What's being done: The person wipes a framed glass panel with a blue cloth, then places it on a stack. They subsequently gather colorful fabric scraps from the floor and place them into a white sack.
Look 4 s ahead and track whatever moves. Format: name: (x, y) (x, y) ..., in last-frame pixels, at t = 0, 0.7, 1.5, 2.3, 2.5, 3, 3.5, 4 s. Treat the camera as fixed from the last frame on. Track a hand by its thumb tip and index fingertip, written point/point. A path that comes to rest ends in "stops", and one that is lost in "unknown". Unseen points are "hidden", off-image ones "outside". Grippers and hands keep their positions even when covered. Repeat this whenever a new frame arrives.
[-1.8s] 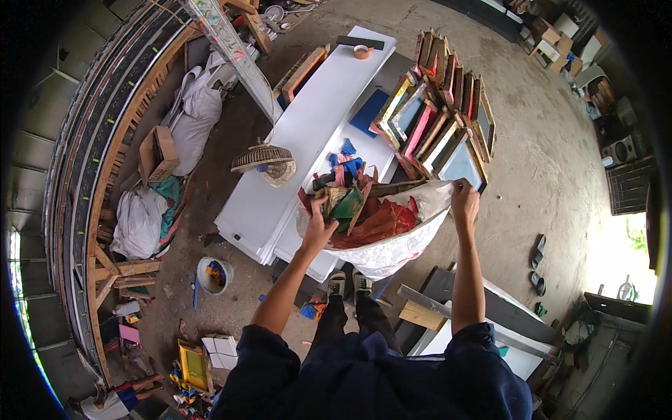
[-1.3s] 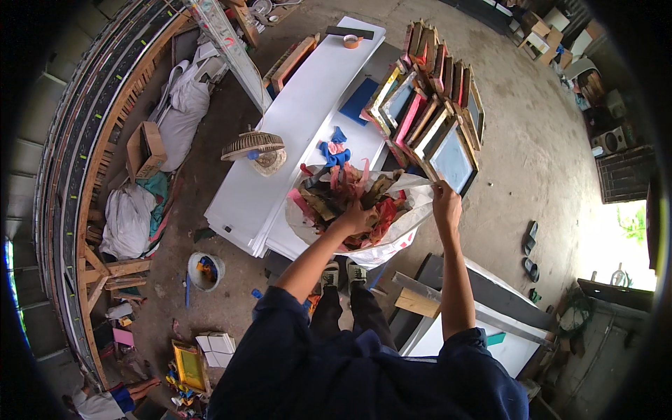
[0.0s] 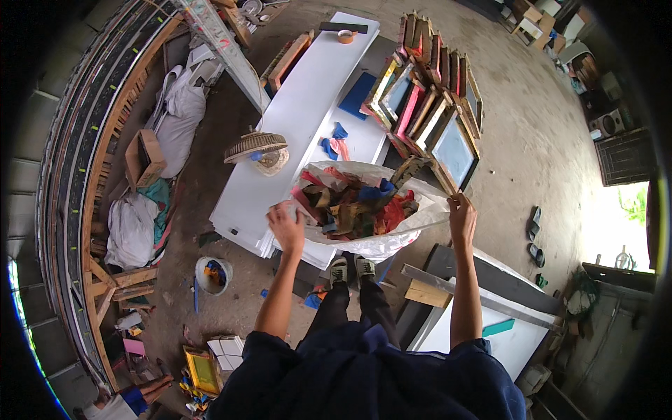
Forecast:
white woven sack with red print: (368, 214) (423, 215) (446, 194) (409, 152) stops
dark blue fabric scrap: (339, 131) (339, 131) (339, 131) (339, 131) (339, 131) (339, 131) (339, 131) (330, 118)
left hand: (298, 207)/(289, 203) (369, 230)/(362, 240) (406, 154)/(399, 163) (360, 176)/(355, 168) (331, 199)/(325, 192) (325, 188)/(322, 178) (328, 153)/(324, 143) (324, 152)/(321, 149)
right hand: (453, 201)/(454, 198) (506, 210)/(503, 208) (520, 215)/(519, 209) (438, 174)/(439, 162) (420, 192)/(418, 183) (350, 177)/(353, 168) (346, 163)/(348, 149) (336, 127)/(336, 115)

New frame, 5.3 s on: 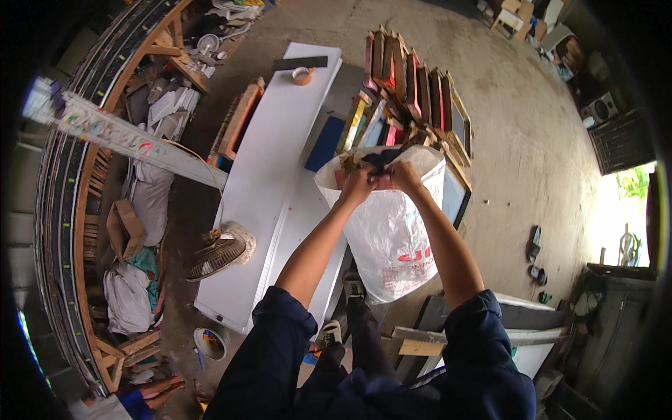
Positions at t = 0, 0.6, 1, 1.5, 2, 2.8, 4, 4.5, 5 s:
small blue fabric scrap: (265, 356) (265, 356) (265, 356) (265, 356) (265, 356) (265, 356) (303, 357) (312, 349) (315, 349)
left hand: (375, 178)/(373, 166) (358, 194)/(358, 189) (329, 319)/(330, 313) (284, 395)/(282, 392) outside (282, 409)/(281, 407) (304, 353)/(303, 351) (317, 348)/(317, 344) (318, 346)/(315, 344)
right hand: (385, 172)/(390, 173) (392, 192)/(387, 185) (399, 343)/(401, 339) (381, 386)/(384, 381) (390, 417)/(390, 416) (342, 403)/(344, 399) (327, 356)/(327, 353) (326, 352)/(324, 348) (326, 353)/(323, 349)

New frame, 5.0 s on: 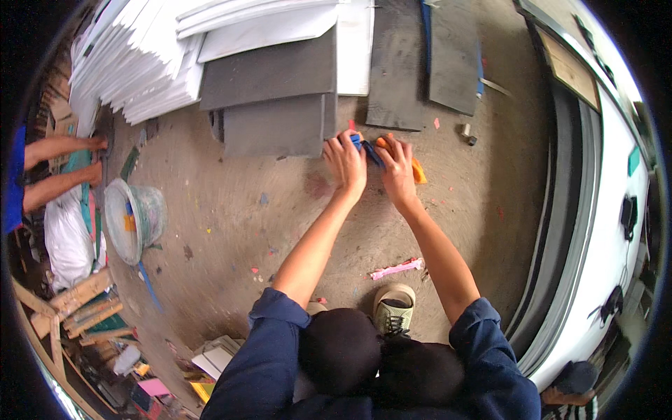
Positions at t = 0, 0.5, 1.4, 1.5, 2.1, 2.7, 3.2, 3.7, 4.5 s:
small blue fabric scrap: (356, 141) (426, 135) (349, 154) (345, 156) (389, 211) (418, 261) (412, 222) (444, 123) (493, 79)
bunch of blue and orange fabric scraps: (388, 155) (464, 141) (400, 169) (400, 169) (451, 215) (435, 268) (455, 255) (545, 214) (506, 95)
red-pink fabric strip: (352, 125) (352, 125) (353, 137) (355, 140) (402, 200) (433, 251) (426, 209) (465, 104) (502, 75)
light pink fabric strip: (396, 269) (396, 269) (396, 269) (396, 269) (396, 269) (429, 252) (440, 259) hidden hidden
left hand: (360, 147)/(350, 134) (420, 138)/(419, 128) (358, 155)/(345, 148) (354, 154)/(343, 148) (388, 211)/(383, 197) (406, 254)/(410, 242) (416, 214)/(410, 211) (444, 123)/(437, 131) (474, 92)/(473, 81)
right hand: (385, 163)/(377, 147) (462, 146)/(462, 128) (404, 175)/(393, 157) (403, 175)/(394, 157) (444, 212)/(447, 202) (432, 260)/(429, 246) (453, 246)/(460, 238) (531, 206)/(543, 188) (492, 104)/(489, 89)

